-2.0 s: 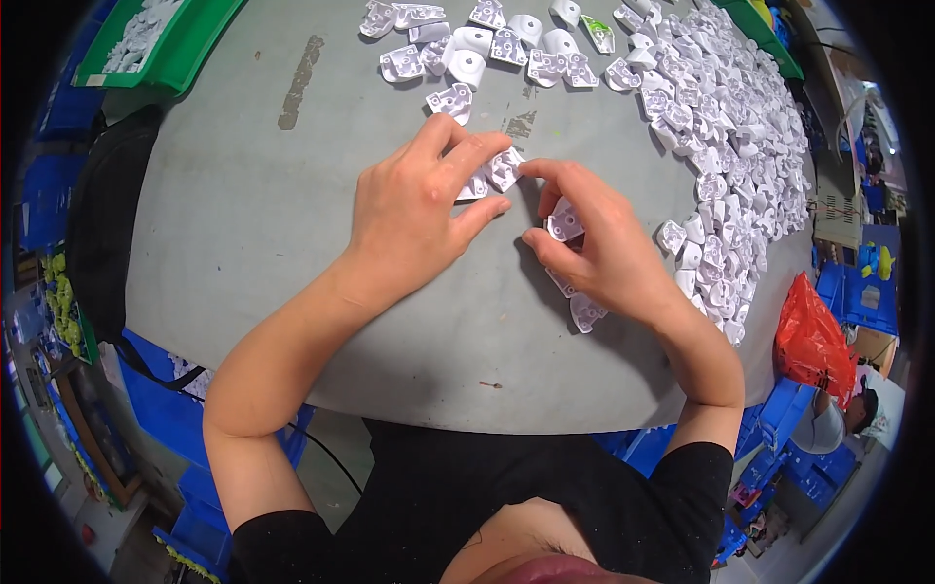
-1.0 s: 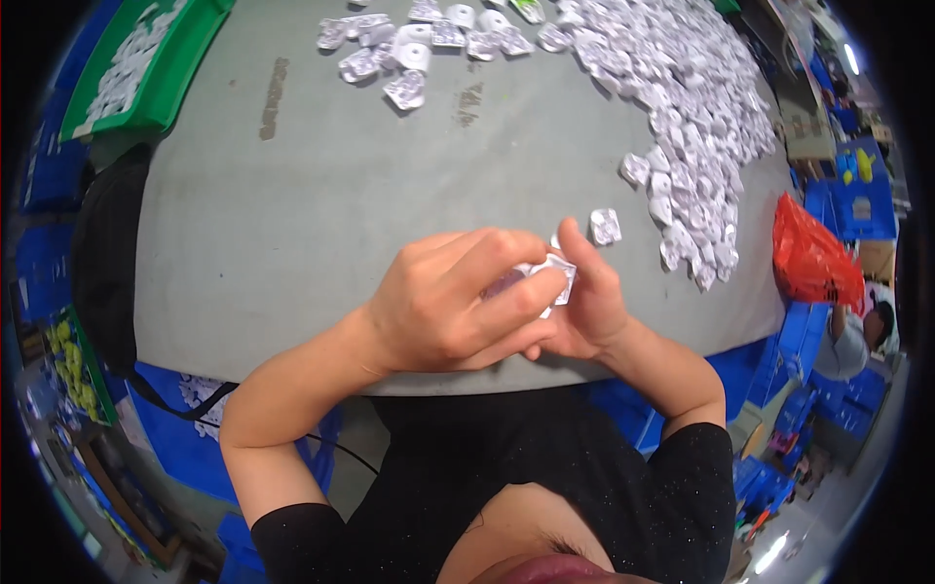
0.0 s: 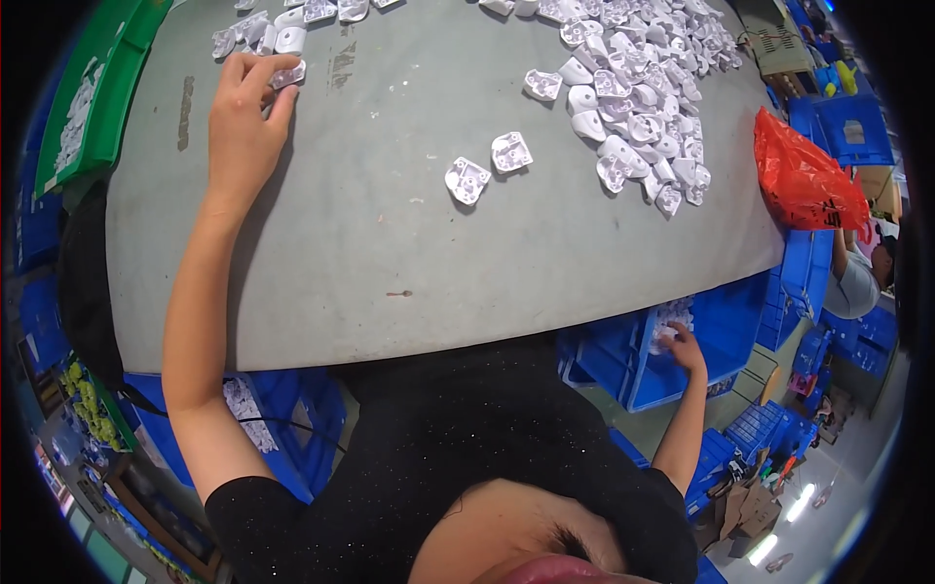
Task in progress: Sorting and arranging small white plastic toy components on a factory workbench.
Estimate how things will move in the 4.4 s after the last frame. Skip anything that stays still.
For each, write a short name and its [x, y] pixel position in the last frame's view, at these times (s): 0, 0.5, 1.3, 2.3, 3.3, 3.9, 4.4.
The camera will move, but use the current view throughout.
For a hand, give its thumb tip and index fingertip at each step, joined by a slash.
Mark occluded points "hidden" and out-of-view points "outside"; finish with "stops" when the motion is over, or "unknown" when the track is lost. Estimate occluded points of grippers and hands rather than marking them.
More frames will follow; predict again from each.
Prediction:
white plastic shell: [288, 74] [389, 156] [393, 173] [393, 177] [397, 171] [388, 145] [381, 153]
white plastic shell: [542, 85] [542, 85] [527, 109] [648, 231] hidden hidden hidden
white plastic shell: hidden hidden hidden hidden [510, 160] [477, 87] [477, 87]
white plastic shell: hidden hidden hidden hidden hidden outside [483, 63]
left hand: [289, 86]/[294, 65] [372, 166]/[366, 155] [402, 182]/[399, 166] [369, 159]/[392, 158] [403, 197]/[410, 160] [395, 177]/[392, 131] [465, 2]/outside
right hand: [677, 325]/[677, 318] [606, 144]/[611, 102] [516, 136]/[539, 42] [662, 264]/[630, 196] [512, 196]/[493, 112] [500, 14]/outside [494, 65]/[507, 55]

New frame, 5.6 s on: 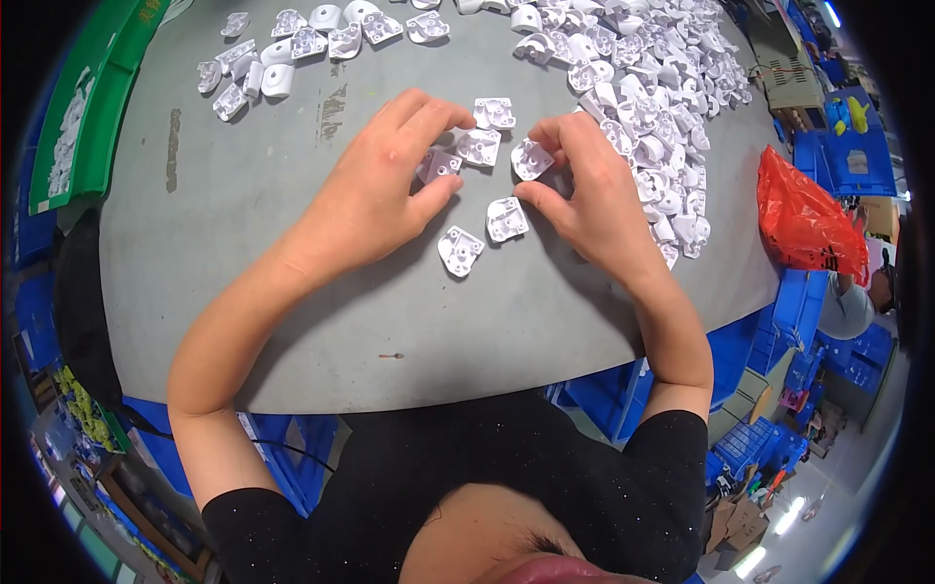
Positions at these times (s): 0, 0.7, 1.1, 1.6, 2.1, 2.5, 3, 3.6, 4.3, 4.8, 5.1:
white plastic shell: [505, 219] [505, 219] [505, 219] [505, 219] [505, 219] [505, 219] [499, 223] [423, 230] stops
white plastic shell: [374, 217] [374, 217] [374, 217] [374, 217] [374, 217] [374, 217] [382, 212] [376, 129] hidden hidden hidden
white plastic shell: [494, 112] [478, 86] [393, 104] stops
white plastic shell: [530, 158] [528, 162] [528, 162] [528, 162] [528, 162] [525, 162] [512, 168] [425, 155] [763, 306] hidden hidden
left hand: [444, 178]/[464, 132] [482, 110]/[469, 82] [380, 140]/[389, 87] [390, 178]/[402, 128] [314, 203]/[342, 153] [337, 231]/[370, 168] [385, 229]/[395, 168] [404, 138]/[395, 102] [427, 230]/[420, 190] [405, 224]/[424, 164] [382, 125]/[365, 65]
right hand: [523, 188]/[537, 141] [546, 193]/[540, 125] [552, 186]/[536, 129] [555, 186]/[536, 129] [559, 184]/[539, 124] [549, 185]/[528, 120] [522, 181]/[493, 105] [405, 139]/[366, 121] [777, 294]/[770, 274] [747, 308]/[757, 303] [631, 220]/[644, 176]

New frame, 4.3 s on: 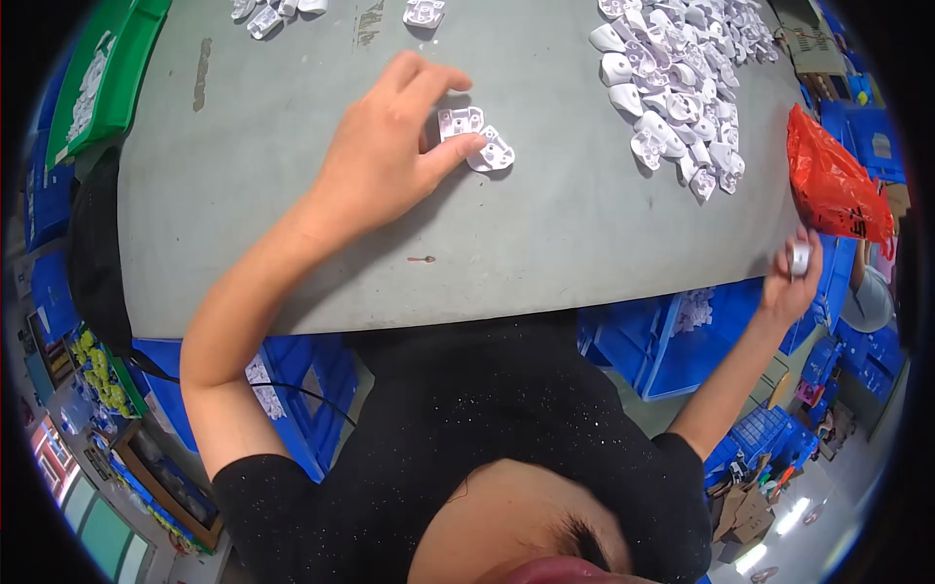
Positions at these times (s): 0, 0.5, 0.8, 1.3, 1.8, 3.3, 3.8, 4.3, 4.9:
white plastic shell: [492, 150] [492, 150] [492, 150] [492, 150] [473, 130] [383, 47] [387, 56] [390, 52] [415, 57]
white plastic shell: [424, 12] [424, 12] [424, 12] [414, 17] [429, 96] hidden hidden hidden hidden
small bunch of white plastic parts: hidden hidden hidden hidden hidden [276, 25] [296, 57] [332, 78] [355, 66]
left hand: [462, 131]/[455, 92] [439, 126]/[459, 67] [416, 40]/outside [434, 40]/outside [450, 110]/[439, 84] [289, 28]/[272, 13] [298, 64]/[302, 38] [333, 84]/[346, 52] [357, 79]/[359, 44]
right hand: [810, 248]/[803, 228] [779, 269]/[789, 266] [668, 131]/[678, 84] [479, 197]/[482, 75] [446, 147]/[442, 75] [388, 7]/[367, 35] [392, 17]/[368, 48] [402, 4]/[369, 43] [383, 79]/[379, 47]

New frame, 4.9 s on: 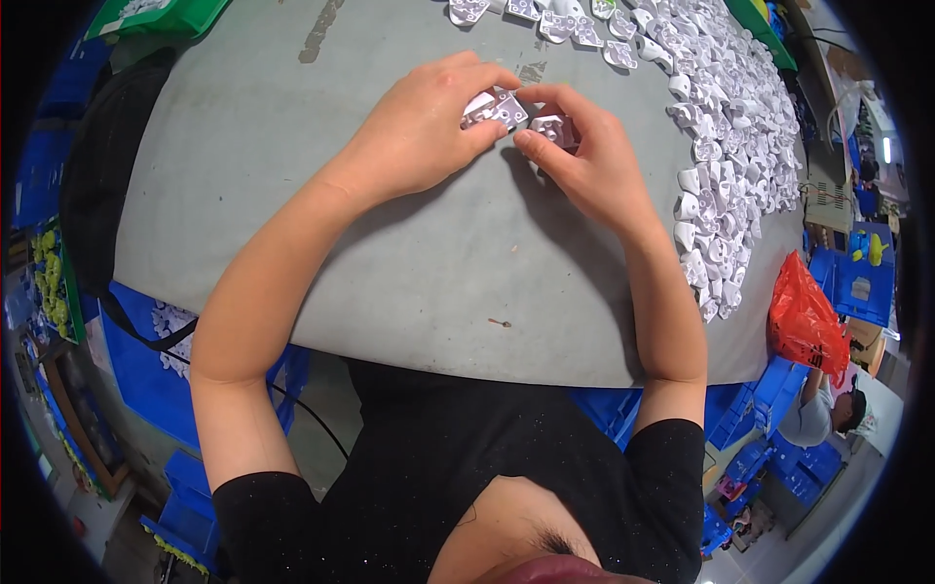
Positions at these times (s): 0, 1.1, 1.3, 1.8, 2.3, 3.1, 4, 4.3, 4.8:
small bunch of white plastic parts: [494, 109] [280, 78] [91, 298] hidden hidden hidden hidden hidden hidden
white plastic shell: hidden hidden hidden hidden hidden [516, 168] [517, 171] [517, 171] [515, 188]
white plastic shell: hidden hidden hidden hidden hidden hidden hidden [720, 93] [650, 213]
left hand: [494, 125]/[505, 89] [296, 50]/[306, 44] [70, 281]/[70, 261] [154, 352]/[146, 357] [496, 96]/[535, 32] [559, 195]/[553, 180] [645, 93]/[651, 72] [658, 99]/[667, 73] [595, 180]/[599, 152]
right hand: [514, 136]/[517, 101] [743, 258]/[744, 235] [753, 356]/[750, 356] [768, 354]/[776, 354] [676, 215]/[709, 192] [707, 114]/[709, 110] [679, 71]/[686, 63] [698, 90]/[709, 84] [660, 171]/[670, 148]

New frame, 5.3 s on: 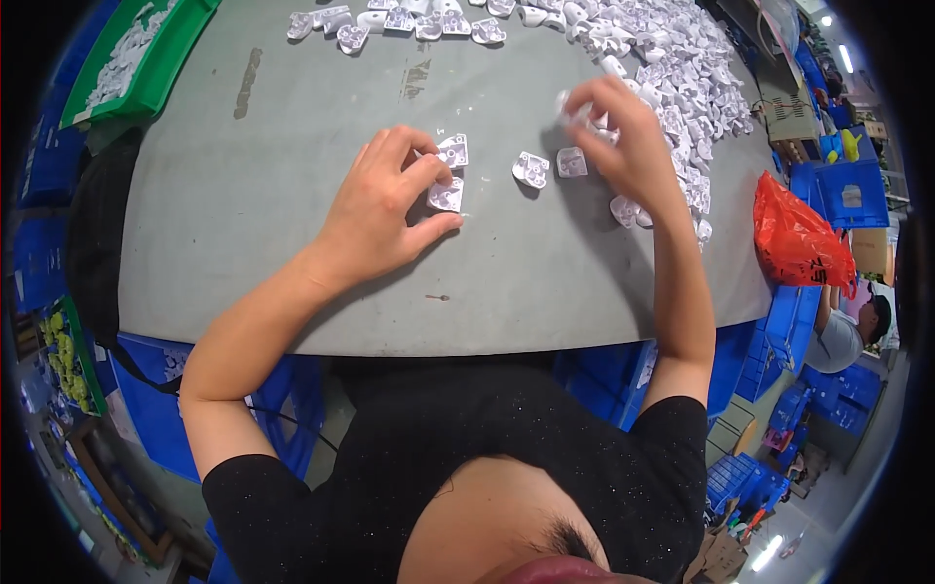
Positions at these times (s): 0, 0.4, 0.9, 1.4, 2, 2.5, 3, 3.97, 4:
white plastic shell: [446, 194] [443, 194] [425, 199] [428, 199] [430, 199] [431, 198] [440, 195] [526, 290] [538, 298]
white plastic shell: [576, 111] [524, 220] [521, 223] [524, 226] hidden hidden hidden hidden hidden
left hand: [446, 218]/[442, 185] [450, 213]/[441, 179] [434, 221]/[432, 183] [434, 219]/[432, 183] [434, 223]/[432, 186] [435, 220]/[428, 184] [440, 219]/[435, 155] [541, 321]/[558, 287] [549, 327]/[568, 289]
right hand: [578, 128]/[577, 113] [553, 238]/[535, 233] [599, 203]/[584, 193] [530, 252]/[535, 212] [638, 158]/[655, 128] [606, 150]/[612, 116] [603, 172]/[605, 122] [569, 236]/[483, 269] [569, 238]/[485, 267]

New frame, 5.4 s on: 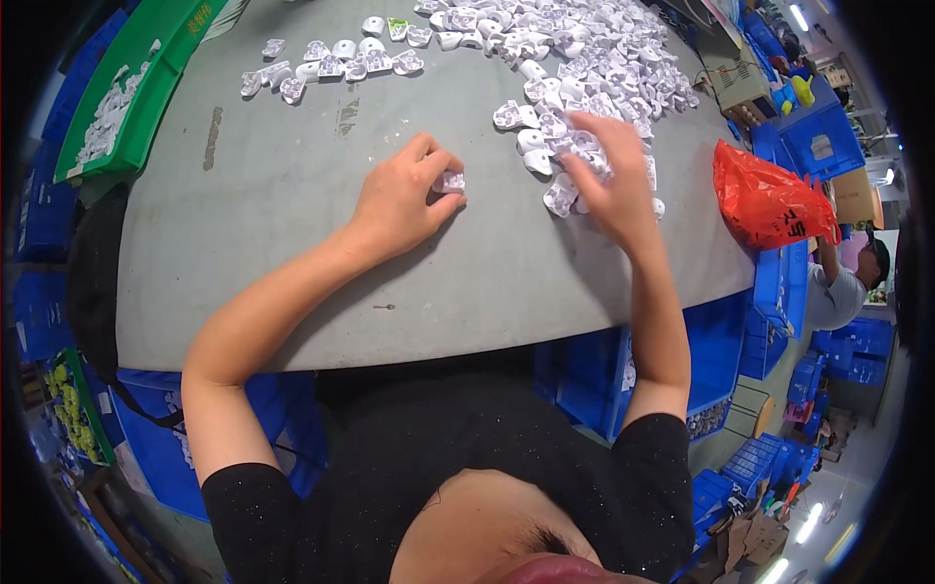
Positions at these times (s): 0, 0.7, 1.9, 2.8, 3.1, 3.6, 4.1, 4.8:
white plastic shell: [450, 182] [433, 203] stops
white plastic shell: hidden [502, 126] [498, 201] [501, 197] [498, 196] [685, 192] hidden hidden
left hand: [459, 201]/[456, 175] [434, 228]/[430, 192] [420, 231]/[444, 179] [418, 229]/[444, 177] [416, 231]/[442, 177] [428, 228]/[448, 161] [421, 227]/[441, 163] [428, 214]/[442, 160]
right hand: [581, 158]/[582, 122] [473, 225]/[462, 170] [518, 193]/[502, 184] [515, 216]/[510, 190] [506, 226]/[504, 184] [656, 196]/[700, 178] [689, 320]/[708, 303] [516, 170]/[508, 153]

